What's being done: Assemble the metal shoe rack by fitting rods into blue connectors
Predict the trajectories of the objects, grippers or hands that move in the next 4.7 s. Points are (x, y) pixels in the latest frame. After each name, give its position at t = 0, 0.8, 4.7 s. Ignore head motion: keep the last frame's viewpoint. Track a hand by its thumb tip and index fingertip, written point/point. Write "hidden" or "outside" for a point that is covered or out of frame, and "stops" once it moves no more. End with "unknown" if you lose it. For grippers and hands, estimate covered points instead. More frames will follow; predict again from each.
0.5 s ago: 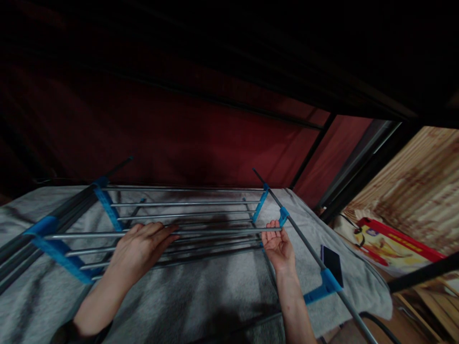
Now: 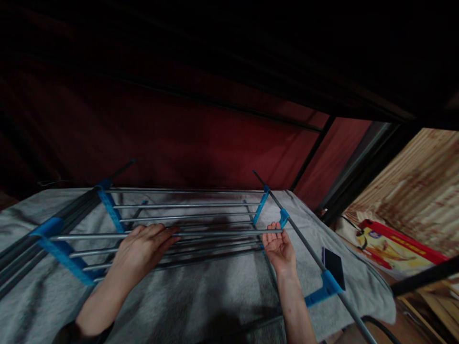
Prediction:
silver metal rod: (168, 234) (169, 234) (195, 238)
left hand: (176, 239)/(178, 228) (175, 239)/(177, 230) (187, 241)/(194, 235)

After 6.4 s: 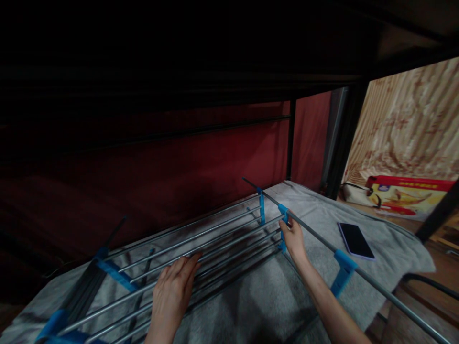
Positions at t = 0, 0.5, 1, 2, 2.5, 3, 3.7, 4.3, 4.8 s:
silver metal rod: (188, 265) (188, 265) (188, 265) (204, 258) (207, 263) (207, 263) (207, 265) (200, 261) (193, 266)
left hand: (196, 267)/(200, 255) (196, 266)/(200, 254) (196, 265)/(200, 254) (201, 267)/(203, 257) (203, 267)/(195, 271) (205, 269)/(195, 271) (203, 268)/(194, 273) (199, 266)/(195, 267) (198, 267)/(193, 267)
right hand: (280, 220)/(282, 210) (281, 219)/(279, 211) (281, 219)/(279, 214) (285, 220)/(286, 218) (287, 219)/(290, 218) (286, 220)/(290, 215) (286, 220)/(289, 214) (284, 220)/(285, 217) (284, 219)/(281, 217)

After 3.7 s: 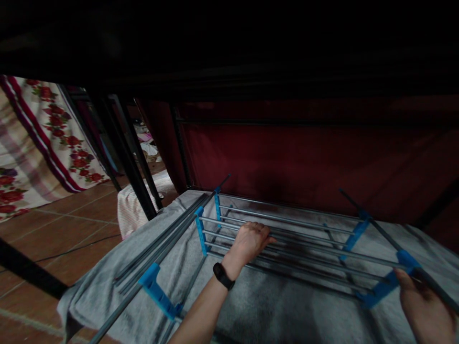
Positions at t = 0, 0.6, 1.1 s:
silver metal rod: (278, 241) (273, 233) (267, 233)
right hand: (398, 269)/(404, 267) (398, 267)/(395, 266) (399, 266)/(390, 260)

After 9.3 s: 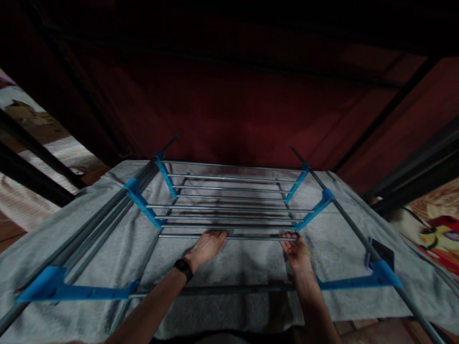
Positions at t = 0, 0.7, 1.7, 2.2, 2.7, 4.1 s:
silver metal rod: (228, 238) (226, 239) (226, 239) (227, 241) (225, 239) (224, 218)
left hand: (224, 242)/(224, 242) (226, 241)/(225, 243) (226, 240)/(225, 242) (229, 243)/(226, 244) (225, 240)/(223, 241) (230, 219)/(223, 221)

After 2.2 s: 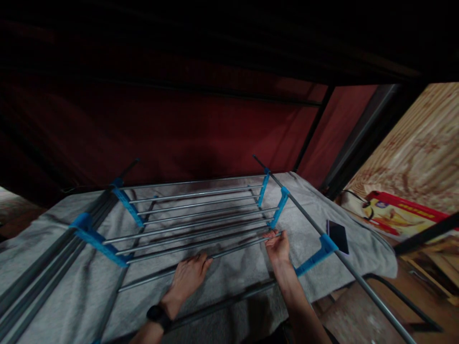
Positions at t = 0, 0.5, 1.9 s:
silver metal rod: (207, 259) (204, 257) (198, 235)
left hand: (208, 260)/(207, 262) (204, 258)/(203, 260) (204, 234)/(198, 238)

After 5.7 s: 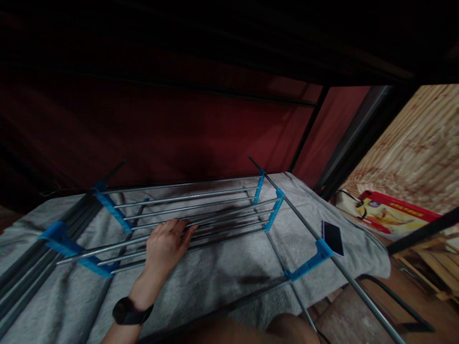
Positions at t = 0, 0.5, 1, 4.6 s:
silver metal rod: (179, 227) (180, 226) (181, 227) (198, 219)

